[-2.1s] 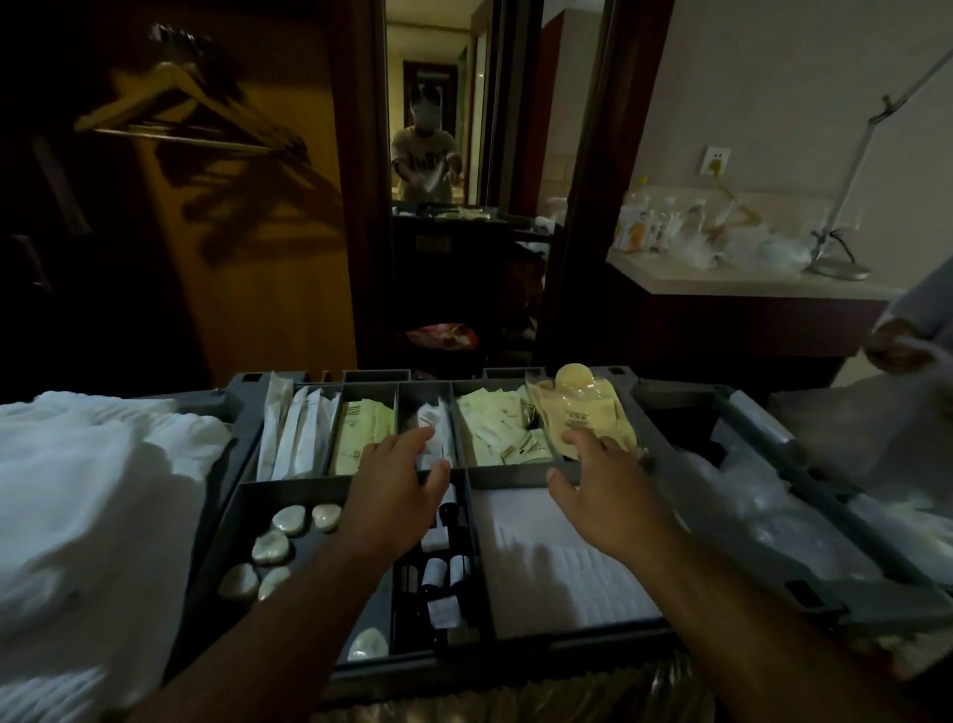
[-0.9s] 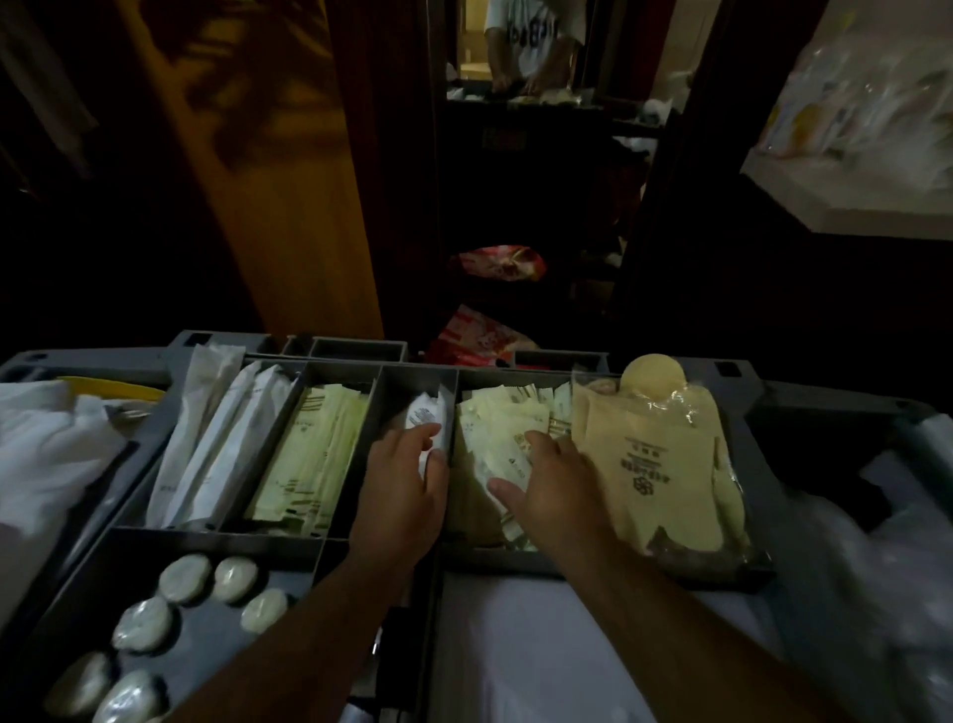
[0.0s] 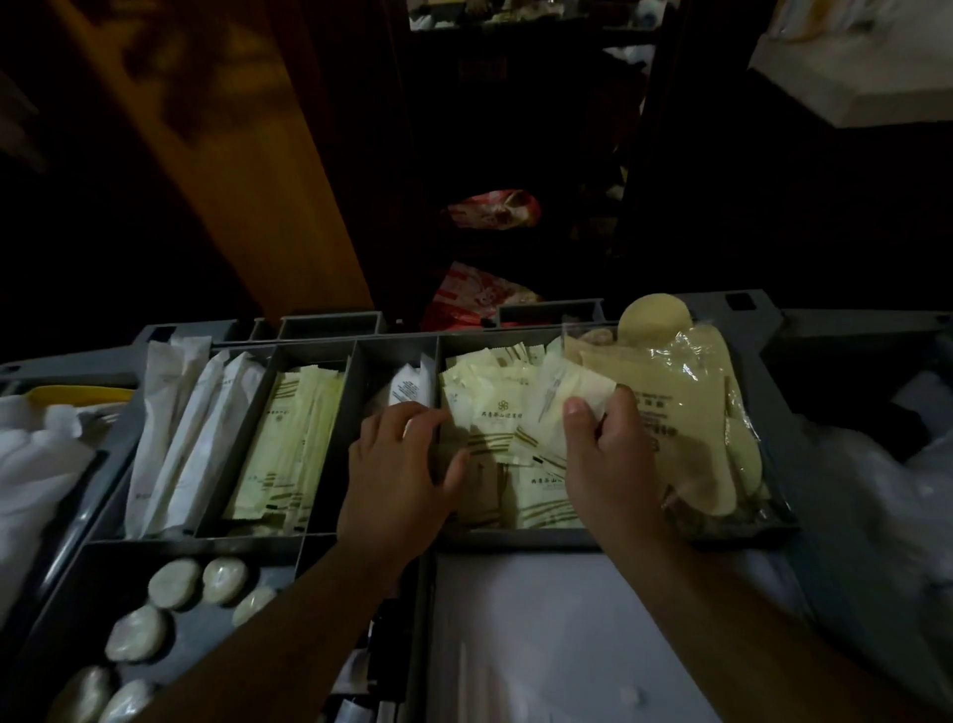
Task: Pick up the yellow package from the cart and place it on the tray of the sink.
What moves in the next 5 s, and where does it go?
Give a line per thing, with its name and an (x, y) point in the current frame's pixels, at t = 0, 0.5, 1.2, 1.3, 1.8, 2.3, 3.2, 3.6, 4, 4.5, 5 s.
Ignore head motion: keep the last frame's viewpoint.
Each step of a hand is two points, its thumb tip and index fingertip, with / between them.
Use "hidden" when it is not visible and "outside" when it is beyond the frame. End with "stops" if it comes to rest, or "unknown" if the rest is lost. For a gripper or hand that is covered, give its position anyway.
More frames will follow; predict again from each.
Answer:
yellow packet with logo and stripes: (485, 408) (494, 402) (440, 381) (442, 382) (382, 440) outside hidden hidden hidden hidden hidden
pale yellow striped packet: (563, 407) (572, 407) (568, 407) (565, 407) (504, 422) outside hidden hidden hidden hidden hidden
left hand: (462, 449)/(445, 410) (508, 407)/(467, 380) (428, 390)/(416, 377) (429, 389)/(414, 375) (374, 450)/(363, 438) outside unknown
right hand: (572, 398)/(581, 419) (590, 393)/(598, 394) (579, 409)/(588, 401) (571, 410)/(582, 394) (501, 426)/(521, 373) outside unknown

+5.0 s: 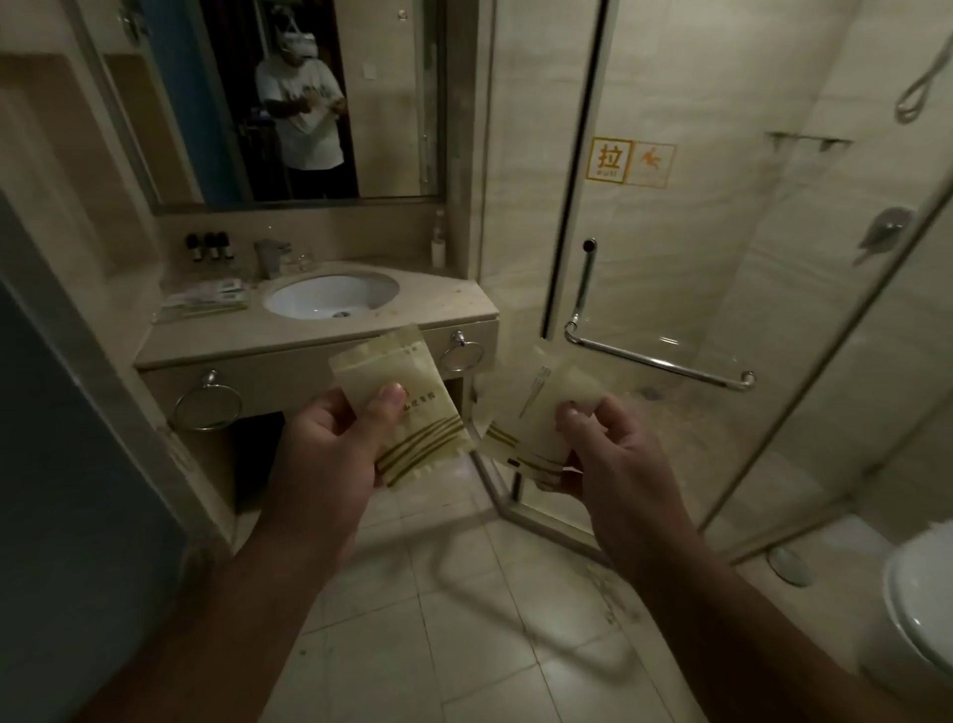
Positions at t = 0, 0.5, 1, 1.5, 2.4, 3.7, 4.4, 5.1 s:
yellow packet with logo and stripes: (401, 405) (405, 301) (366, 294) (306, 221) (237, 243) (181, 210) (169, 250) (193, 283)
pale yellow striped packet: (539, 419) (519, 291) (457, 280) (382, 197) (301, 223) (241, 203) (239, 240) (254, 268)
left hand: (397, 387)/(400, 383) (404, 290)/(417, 283) (375, 288)/(365, 279) (306, 210)/(302, 208) (237, 231)/(233, 242) (179, 204)/(178, 207) (167, 242)/(168, 245) (190, 275)/(189, 278)
right hand: (567, 409)/(551, 393) (526, 301)/(526, 267) (460, 289)/(458, 269) (386, 204)/(384, 191) (306, 220)/(303, 214) (244, 204)/(238, 198) (241, 236)/(237, 231) (255, 260)/(254, 260)

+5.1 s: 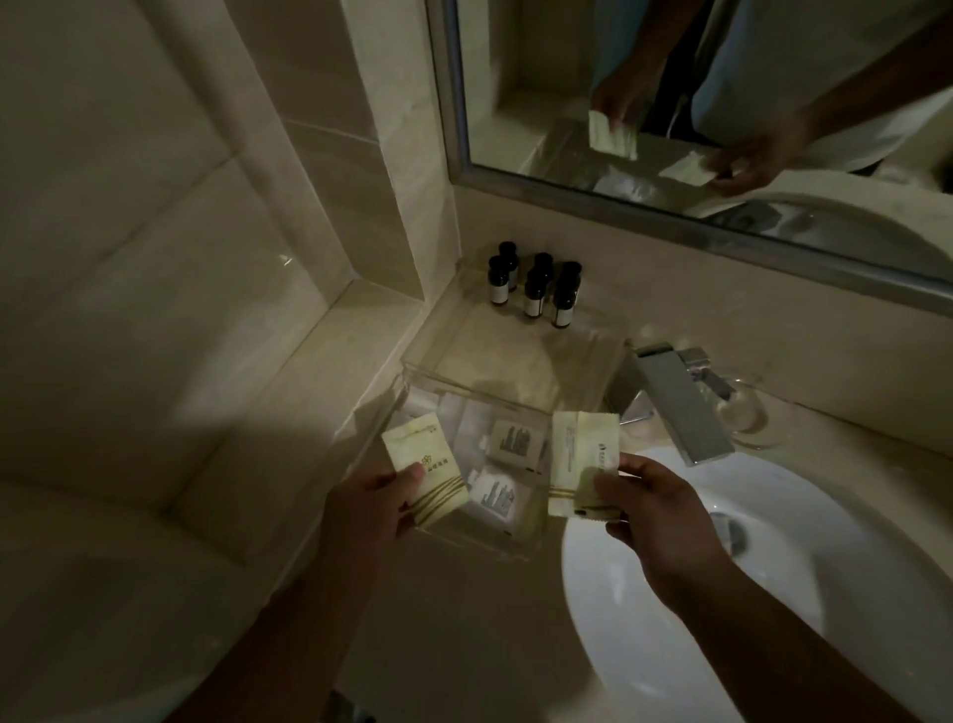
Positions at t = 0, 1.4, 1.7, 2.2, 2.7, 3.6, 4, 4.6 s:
yellow packet with logo and stripes: (426, 468) (465, 471) (465, 471) (465, 471) (465, 471) hidden hidden hidden
pale yellow striped packet: (584, 464) (519, 441) (500, 438) (505, 433) (505, 433) hidden hidden hidden
left hand: (422, 469)/(419, 465) (433, 492)/(428, 512) (415, 480)/(412, 502) (402, 459)/(394, 483) (433, 411)/(436, 411) unknown
right hand: (597, 478)/(595, 460) (536, 442)/(527, 431) (518, 425)/(521, 413) (527, 428)/(541, 425) (605, 407)/(622, 411) unknown

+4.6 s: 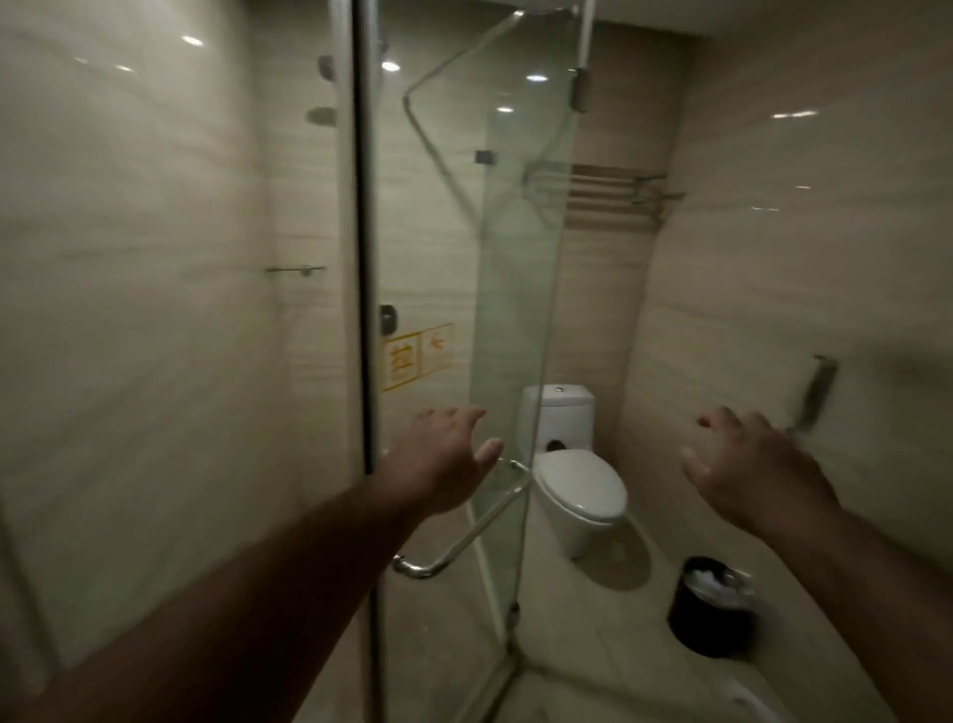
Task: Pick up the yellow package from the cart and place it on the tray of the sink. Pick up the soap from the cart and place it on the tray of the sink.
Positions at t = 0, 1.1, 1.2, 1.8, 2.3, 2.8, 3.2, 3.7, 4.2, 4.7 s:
left hand: (501, 437)/(482, 404) outside outside outside outside outside outside outside outside outside
right hand: (678, 449)/(700, 428) outside outside outside outside outside outside outside outside outside

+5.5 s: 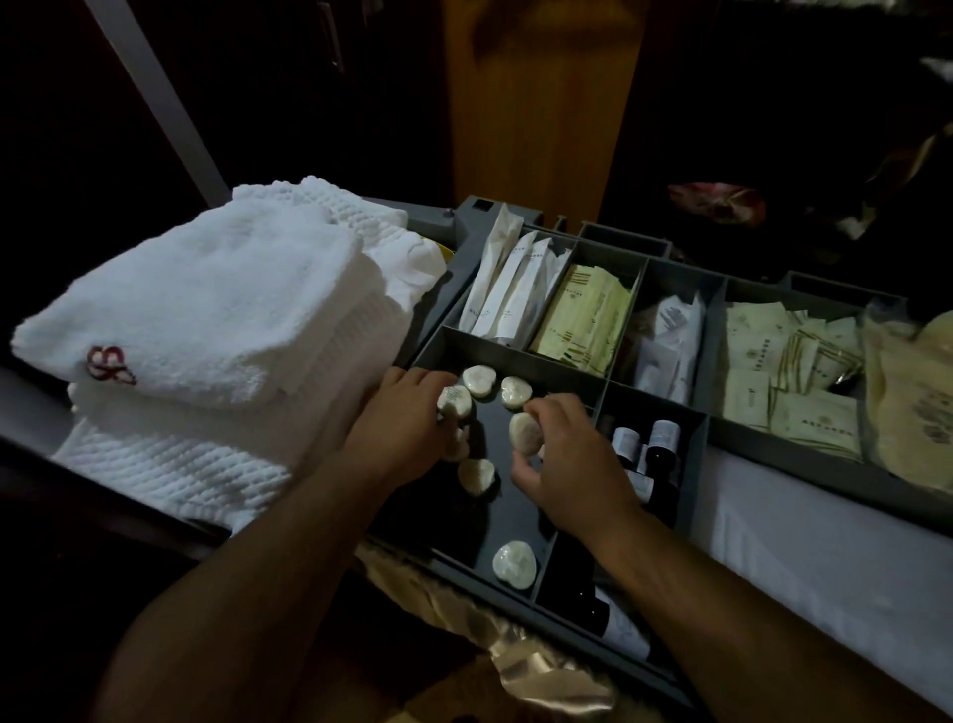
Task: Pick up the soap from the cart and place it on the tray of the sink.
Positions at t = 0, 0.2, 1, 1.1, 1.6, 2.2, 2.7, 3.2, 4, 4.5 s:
white heart-shaped soap: (479, 380) (480, 379) (485, 371) (483, 355) (433, 373) (325, 475) outside hidden hidden hidden
white heart-shaped soap: (524, 434) (530, 430) (595, 422) (602, 411) (576, 386) (425, 422) (93, 702) hidden hidden hidden
left hand: (457, 416)/(456, 373) (490, 391)/(473, 356) (492, 381)/(477, 364) (501, 366)/(488, 342) (431, 431)/(430, 336) (359, 534)/(326, 462) outside unknown
right hand: (515, 453)/(525, 415) (515, 450)/(527, 414) (574, 439)/(595, 388) (582, 426)/(606, 378) (548, 402)/(587, 350) (410, 451)/(418, 403) outside/(114, 623) unknown

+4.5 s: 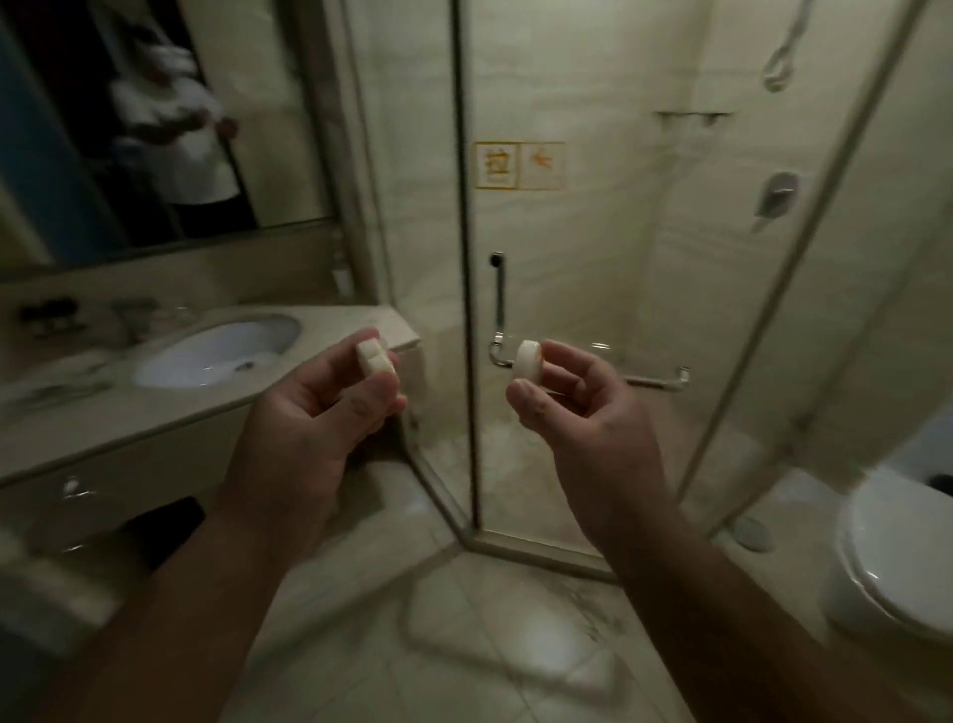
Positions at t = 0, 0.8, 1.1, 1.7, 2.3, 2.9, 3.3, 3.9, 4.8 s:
white heart-shaped soap: (375, 361) outside outside outside outside outside (11, 411) (2, 403) (3, 403)
white heart-shaped soap: (527, 364) (42, 318) (37, 329) (59, 326) (85, 309) (90, 334) (67, 344) (24, 354) (17, 388)
left hand: (390, 381)/(381, 335) outside outside outside outside (4, 388)/outside (8, 404)/outside outside outside
right hand: (512, 391)/(533, 350) (28, 331)/(48, 310) (23, 335)/(44, 326) (56, 313)/(55, 329) (85, 301)/(83, 311) (88, 327)/(89, 334) (62, 338)/(69, 344) (15, 355)/(26, 356) (19, 365)/(31, 364)

